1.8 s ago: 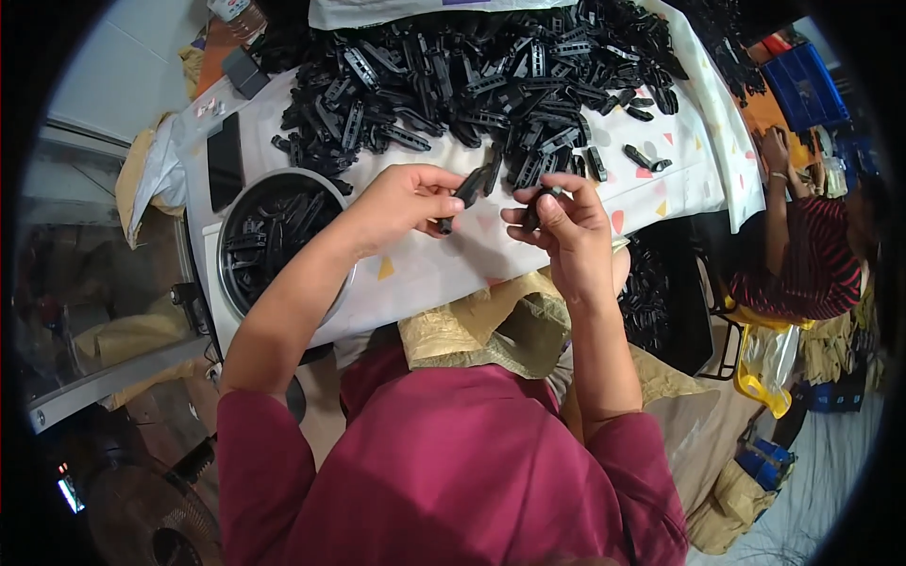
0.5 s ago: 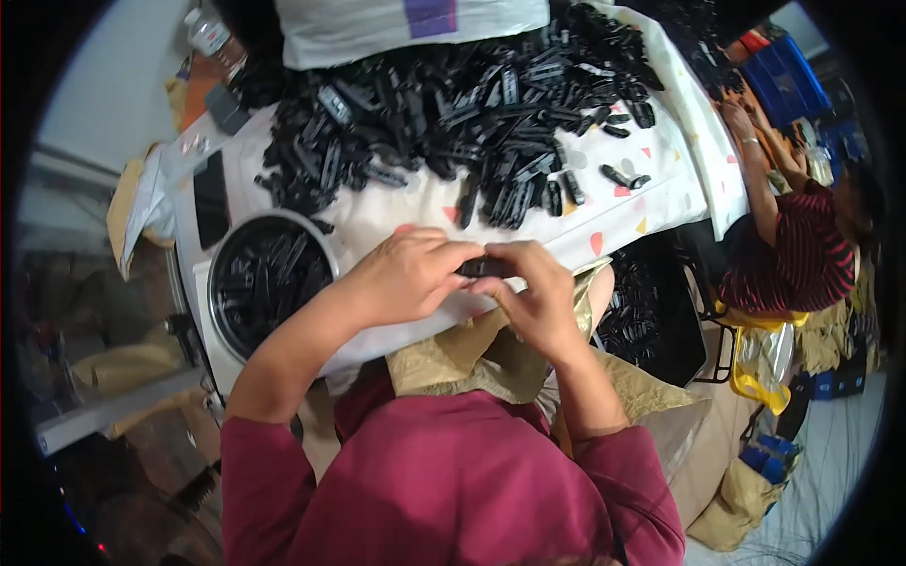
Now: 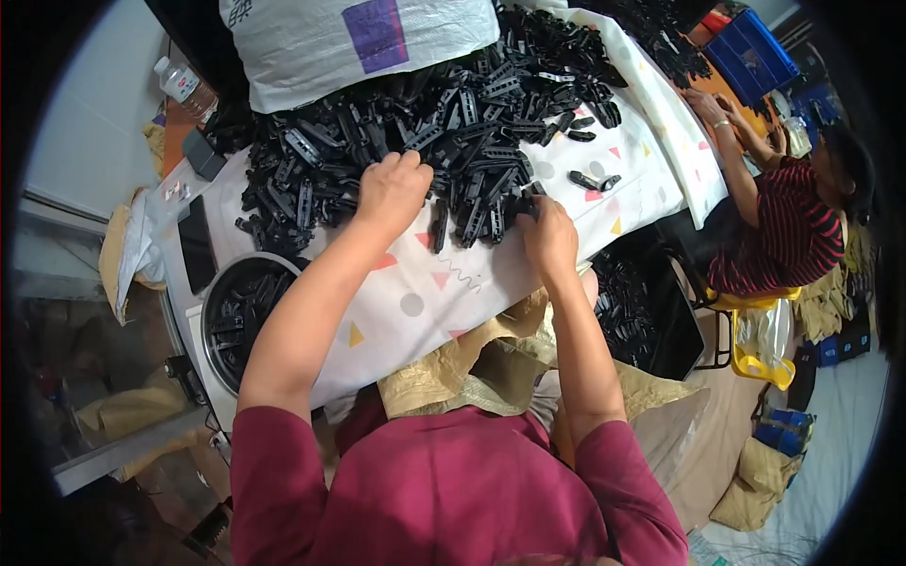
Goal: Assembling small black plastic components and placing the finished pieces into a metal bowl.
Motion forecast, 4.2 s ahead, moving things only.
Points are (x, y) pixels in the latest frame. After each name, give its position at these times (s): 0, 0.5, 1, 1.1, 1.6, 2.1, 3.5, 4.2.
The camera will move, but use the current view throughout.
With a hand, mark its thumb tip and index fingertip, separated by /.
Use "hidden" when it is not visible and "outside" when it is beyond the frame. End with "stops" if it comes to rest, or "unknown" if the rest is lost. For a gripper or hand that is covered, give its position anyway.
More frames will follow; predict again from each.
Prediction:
long black plastic clip body: (430, 263) (402, 228) (379, 288) (377, 276) (379, 168) (376, 181) (377, 290) hidden
long black plastic clip body: hidden (451, 215) (436, 270) (435, 272) hidden hidden hidden hidden
short black plastic clip lever: (527, 205) (474, 230) (461, 294) (461, 295) hidden hidden hidden hidden
short black plastic clip lever: (539, 192) (539, 192) (539, 192) (539, 192) (540, 201) (534, 224) (453, 300) hidden
long black plastic clip body: hidden hidden hidden hidden (413, 190) (417, 189) (441, 282) hidden
left hand: (409, 191)/(420, 179) (450, 227)/(442, 207) (437, 307)/(444, 250) (421, 302)/(443, 246) (404, 166)/(398, 152) (396, 200)/(395, 192) (429, 310)/(429, 262) (281, 314)/(245, 276)
right hand: (526, 219)/(541, 201) (479, 251)/(479, 221) (452, 304)/(490, 257) (438, 306)/(477, 261) (541, 214)/(552, 202) (527, 240)/(533, 229) (447, 316)/(478, 283) (518, 218)/(531, 208)

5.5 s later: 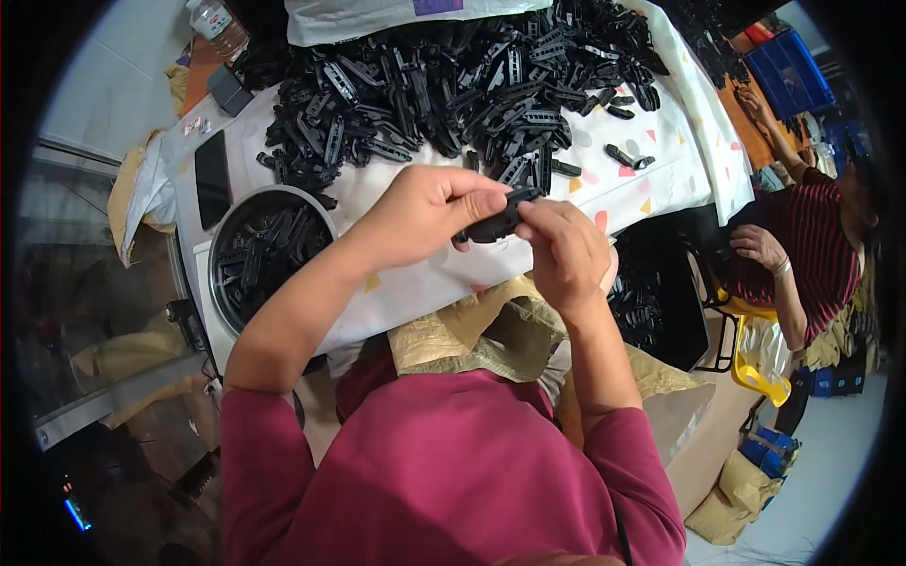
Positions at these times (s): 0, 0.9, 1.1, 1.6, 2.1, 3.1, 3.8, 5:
black plastic clip: (498, 216) (446, 175) (435, 167) (430, 185) hidden hidden hidden hidden
short black plastic clip lever: (565, 168) (578, 171) (534, 191) (481, 229) (486, 232) hidden hidden hidden
long black plastic clip body: hidden (471, 169) (483, 174) (478, 214) (489, 217) hidden hidden hidden
black plastic clip: hidden hidden hidden hidden hidden (512, 181) (509, 193) (468, 148)
left hand: (505, 217)/(510, 201) (475, 181)/(457, 173) (479, 184)/(476, 172) (477, 199)/(488, 190) (484, 250)/(496, 202) (483, 207)/(473, 193) (493, 186)/(508, 174) (511, 157)/(494, 143)
right hand: (518, 221)/(527, 207) (570, 178)/(579, 171) (548, 192)/(541, 171) (504, 235)/(506, 214) (505, 241)/(520, 209) (537, 168)/(533, 152) (526, 203)/(536, 195) (567, 223)/(574, 208)

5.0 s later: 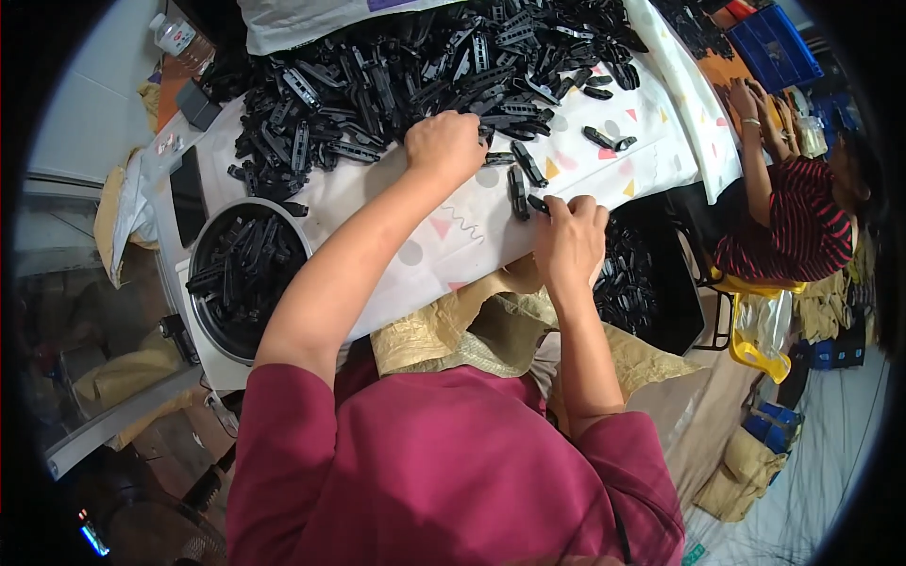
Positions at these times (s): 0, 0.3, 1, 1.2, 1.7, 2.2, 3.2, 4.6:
short black plastic clip lever: (539, 205) (524, 203) (475, 219) (452, 245) hidden hidden hidden hidden
long black plastic clip body: (484, 134) (459, 155) (461, 205) (436, 237) hidden hidden hidden hidden
short black plastic clip lever: hidden hidden hidden (453, 172) (452, 180) (536, 182) (459, 244) hidden
left hand: (485, 147)/(467, 133) (473, 162)/(453, 142) (452, 254)/(454, 198) (433, 261)/(436, 218) (435, 150)/(430, 148) (487, 127)/(486, 120) (445, 261)/(438, 222) (400, 150)/(387, 157)
right hand: (548, 211)/(554, 195) (531, 204)/(527, 185) (478, 237)/(480, 192) (449, 263)/(451, 216) (474, 191)/(464, 168) (539, 201)/(543, 176) (471, 250)/(479, 204) (511, 155)/(515, 157)

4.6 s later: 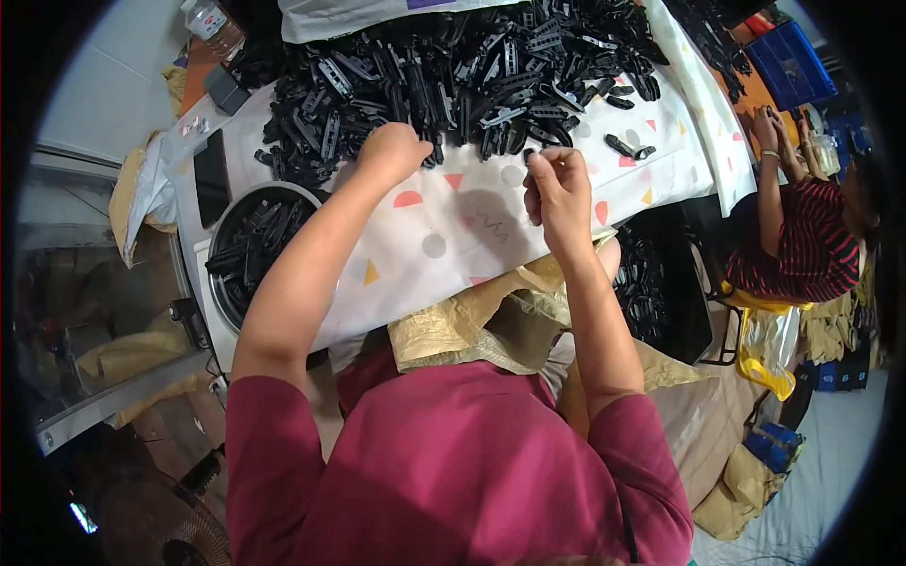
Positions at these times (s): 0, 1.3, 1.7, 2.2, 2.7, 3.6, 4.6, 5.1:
black plastic clip: (534, 158) (498, 203) (481, 218) (491, 232) (515, 168) (426, 122) hidden hidden
long black plastic clip body: hidden hidden hidden hidden hidden (456, 145) (488, 208) (436, 171)
left hand: (426, 146)/(413, 152) (471, 214)/(494, 183) (467, 240)/(481, 201) (475, 254)/(488, 216) (527, 178)/(509, 173) (472, 123)/(466, 138) (475, 238)/(483, 190) (454, 143)/(450, 143)
right hand: (536, 157)/(540, 159) (518, 196)/(514, 213) (505, 236)/(515, 186) (498, 248)/(512, 217) (563, 194)/(567, 193) (549, 154)/(553, 142) (492, 226)/(510, 184) (518, 184)/(518, 164)

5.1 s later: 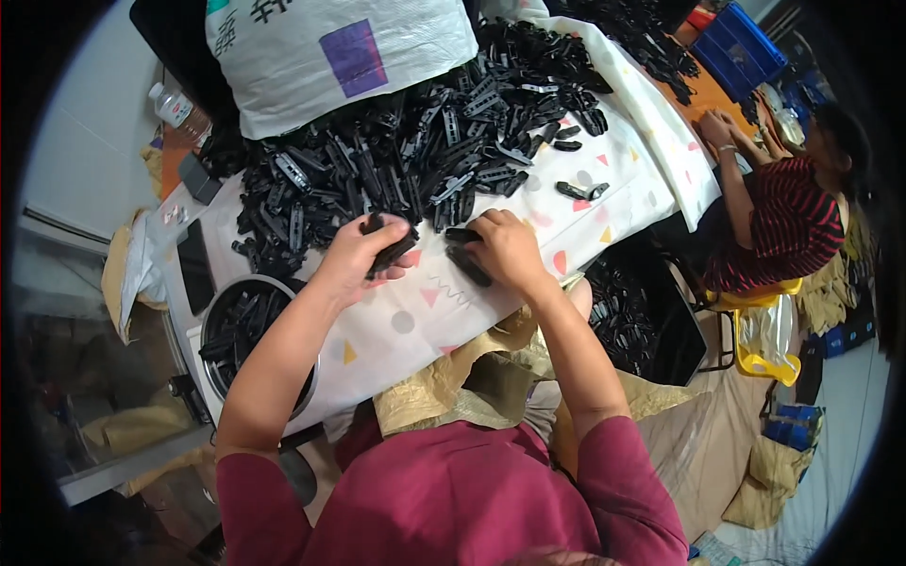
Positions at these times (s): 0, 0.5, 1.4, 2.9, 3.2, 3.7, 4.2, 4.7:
short black plastic clip lever: (463, 235) (531, 249) (450, 284) hidden hidden hidden hidden hidden
long black plastic clip body: (469, 266) (475, 275) (432, 273) hidden hidden hidden hidden hidden
black plastic clip: hidden hidden hidden hidden hidden (378, 216) (415, 256) (423, 280)
left hand: (404, 223)/(402, 221) (463, 281)/(468, 270) (397, 291)/(426, 256) (300, 302)/(264, 258) (441, 199)/(457, 192) (377, 193)/(383, 200) (402, 256)/(417, 239) (416, 302)/(417, 262)
right hand: (476, 247)/(473, 226) (536, 251)/(528, 224) (459, 298)/(469, 276) (448, 243)/(466, 224) (483, 241)/(481, 225) (469, 237)/(456, 216) (437, 276)/(434, 264) (436, 293)/(439, 258)

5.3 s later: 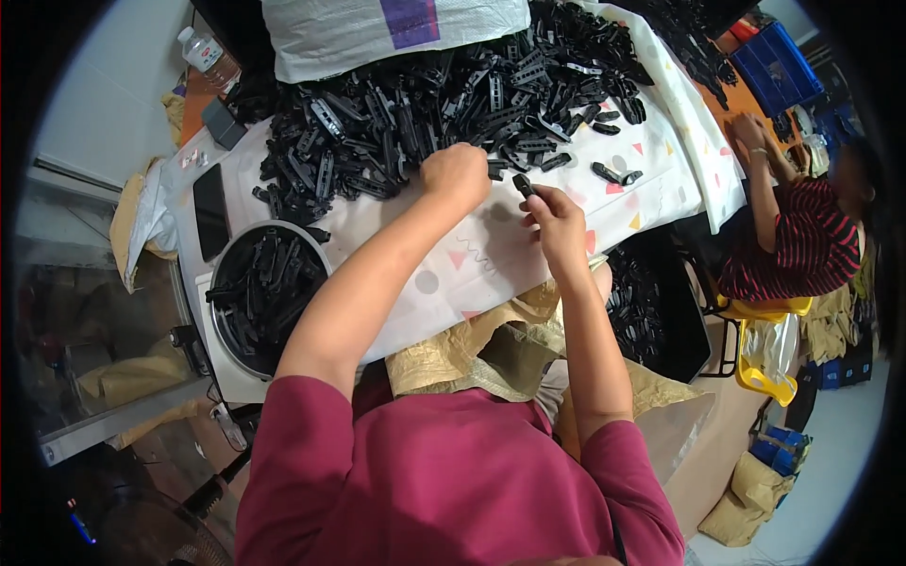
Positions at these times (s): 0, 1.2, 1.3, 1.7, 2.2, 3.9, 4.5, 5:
black plastic clip: hidden (417, 250) (425, 266) (416, 256) (365, 216) hidden hidden hidden
short black plastic clip lever: (525, 188) (501, 270) (501, 265) (505, 267) hidden hidden hidden hidden
long black plastic clip body: (494, 170) (496, 242) (500, 246) (481, 257) (381, 203) hidden hidden hidden
black plastic clip: hidden hidden hidden hidden hidden (500, 231) (325, 264) hidden
left hand: (477, 176)/(469, 170) (443, 268)/(472, 225) (460, 289)/(472, 224) (472, 286)/(477, 228) (365, 176)/(363, 169) (495, 266)/(493, 219) (319, 292)/(316, 256) (344, 247)/(336, 222)
right hand: (529, 201)/(527, 201) (510, 279)/(526, 254) (510, 277)/(529, 254) (494, 283)/(528, 244) (514, 186)/(526, 170) (506, 261)/(521, 243) (490, 231)/(488, 202) (489, 184)/(486, 169)

